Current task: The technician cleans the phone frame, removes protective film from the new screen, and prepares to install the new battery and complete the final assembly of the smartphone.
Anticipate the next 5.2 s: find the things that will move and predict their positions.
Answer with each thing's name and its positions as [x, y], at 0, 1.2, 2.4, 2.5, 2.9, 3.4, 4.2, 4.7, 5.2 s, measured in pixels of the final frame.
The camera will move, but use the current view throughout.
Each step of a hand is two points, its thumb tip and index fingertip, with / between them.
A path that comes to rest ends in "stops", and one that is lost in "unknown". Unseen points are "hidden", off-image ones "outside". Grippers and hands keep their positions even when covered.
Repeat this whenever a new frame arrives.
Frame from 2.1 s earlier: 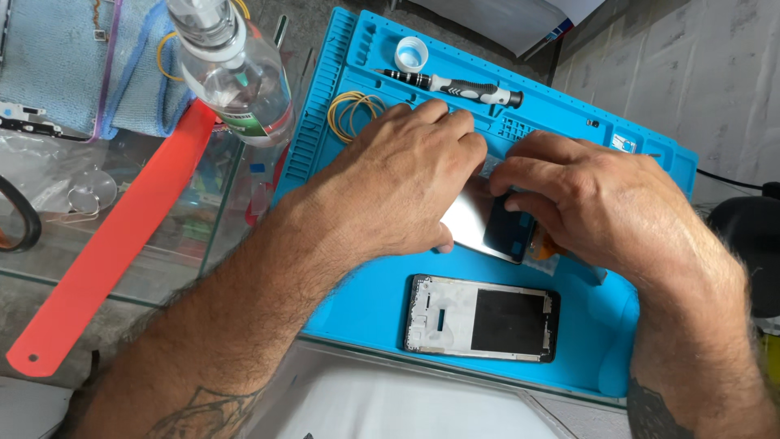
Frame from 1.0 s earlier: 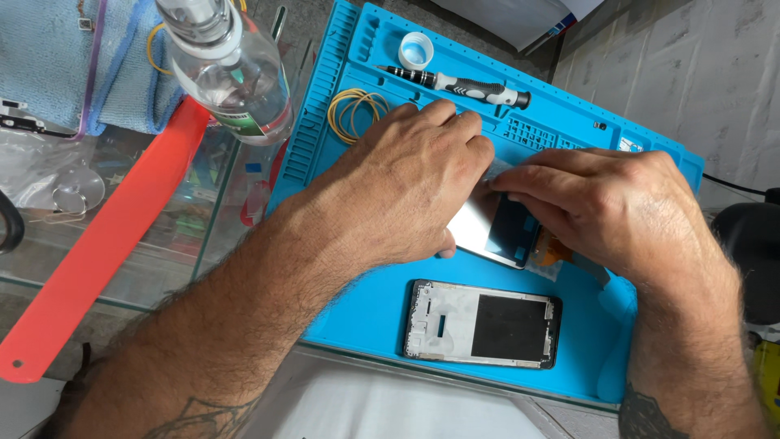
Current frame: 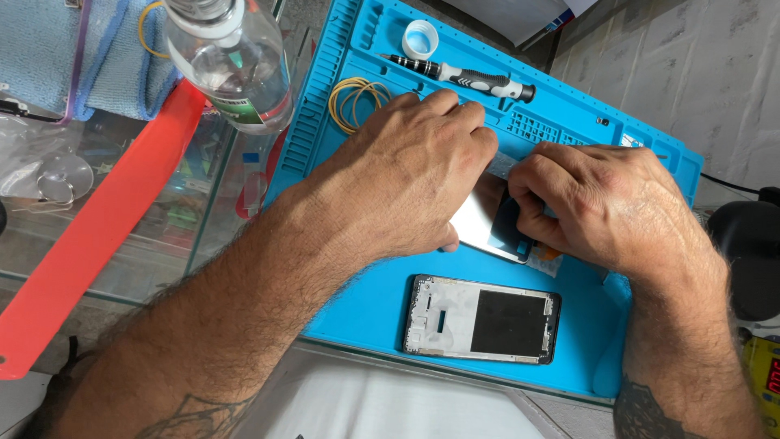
phone screen with flex cable: [473, 213] [478, 205] [472, 209] [476, 209] [480, 206] [476, 222] [538, 229] [588, 237] [643, 209]
small blue protective film: [511, 227] [547, 230] outside outside [532, 386] hidden hidden hidden hidden
left hand: [454, 251]/[468, 168] [450, 257]/[467, 170] [443, 264]/[473, 185] [447, 266]/[478, 187] [447, 266]/[483, 183] [451, 269]/[482, 200] [500, 228]/[562, 215] [599, 204]/[632, 214] [666, 256]/outside
right hand: [532, 190]/[533, 201] [614, 231]/[596, 234] outside outside [561, 437]/[554, 424] unknown

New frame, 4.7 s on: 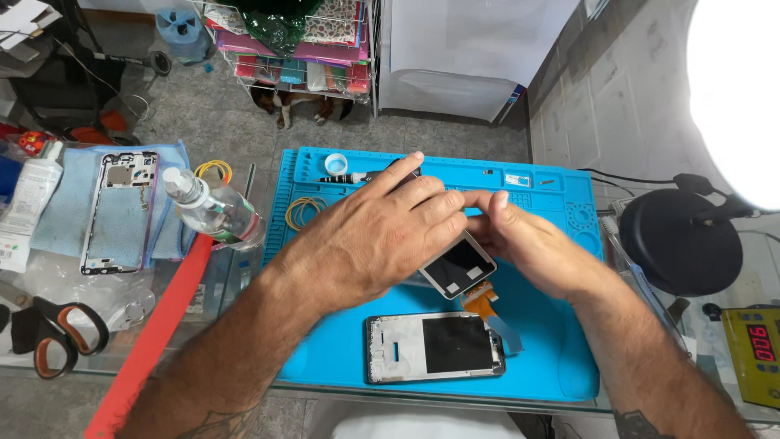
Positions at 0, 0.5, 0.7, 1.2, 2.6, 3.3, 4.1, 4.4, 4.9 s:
phone screen with flex cable: [448, 254] [475, 226] [480, 193] [443, 198] [392, 169] [398, 178] [380, 184] [396, 188] [403, 181]
phone frame with black pad: [434, 348] [434, 348] [434, 348] [434, 348] [434, 348] [434, 348] [524, 342] [541, 334] [534, 309]
left hand: [430, 230]/[454, 230] [450, 248]/[472, 162] [371, 151]/[403, 90] [395, 190]/[457, 208] [319, 147]/[429, 116] [333, 140]/[441, 127] [307, 144]/[406, 148] [329, 147]/[438, 139] [342, 143]/[445, 138]
right hand: [498, 198]/[437, 206] [558, 196]/[451, 232] [579, 173]/[449, 207] [534, 196]/[478, 216] [434, 304]/[442, 312] [499, 253]/[510, 216] [531, 395]/[555, 343] [527, 370]/[589, 351] [510, 328]/[573, 319]

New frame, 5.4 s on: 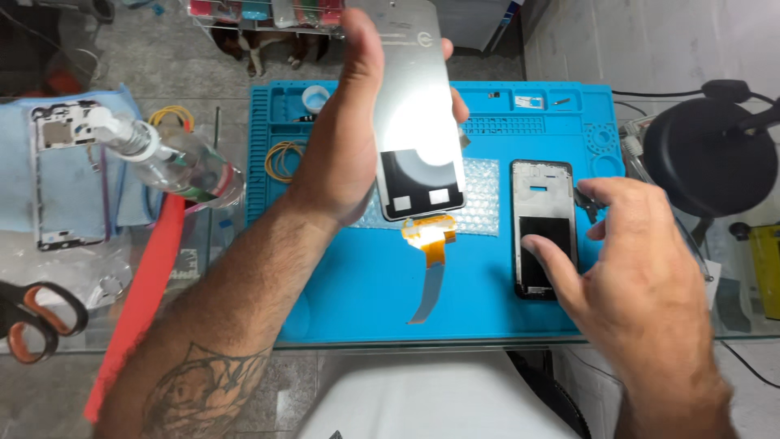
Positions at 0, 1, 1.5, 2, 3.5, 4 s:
phone screen with flex cable: [414, 110] [431, 209] [275, 251] [301, 250] [417, 206] [408, 210]
bubble wrap sleeve: [469, 199] [469, 199] [416, 203] [410, 215] [365, 196] [365, 196]
left hand: [352, 42]/[458, 60] [409, 164]/[465, 139] [140, 234]/[298, 171] [198, 223]/[330, 190] [405, 209]/[390, 235] [374, 263]/[357, 228]
right hand: [534, 251]/[590, 192] [462, 331]/[434, 140] [473, 228]/[471, 201] [441, 304]/[435, 277] [478, 262]/[462, 246] [471, 237]/[455, 206]

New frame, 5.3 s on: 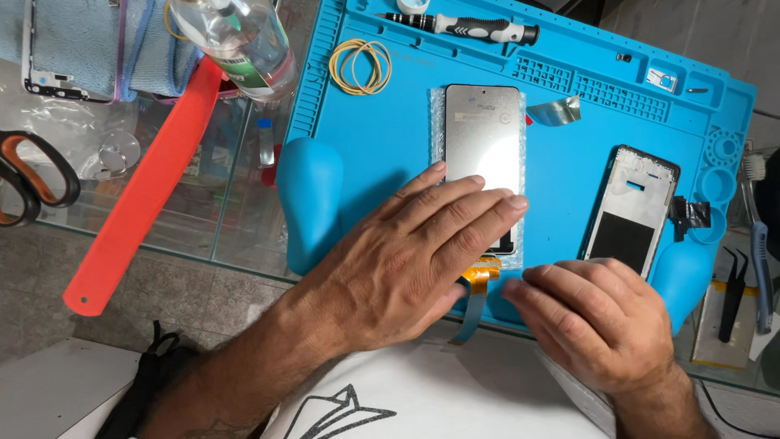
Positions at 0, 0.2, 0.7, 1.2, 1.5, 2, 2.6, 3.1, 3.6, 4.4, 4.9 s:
left hand: [468, 280]/[519, 215] [488, 264]/[526, 212] [482, 282]/[498, 169] [481, 290]/[487, 160] [485, 287]/[483, 158] [486, 283]/[483, 133] [486, 285]/[478, 121] [485, 296]/[479, 121] [496, 290]/[479, 123] [505, 279]/[480, 123] [504, 273]/[474, 121]
right hand: [512, 302]/[519, 294] [507, 323]/[492, 325] [516, 332]/[517, 316] [514, 194]/[522, 195] [497, 171]/[507, 170] [490, 161]/[502, 158] [487, 156]/[499, 155] [487, 157]/[497, 152] stops

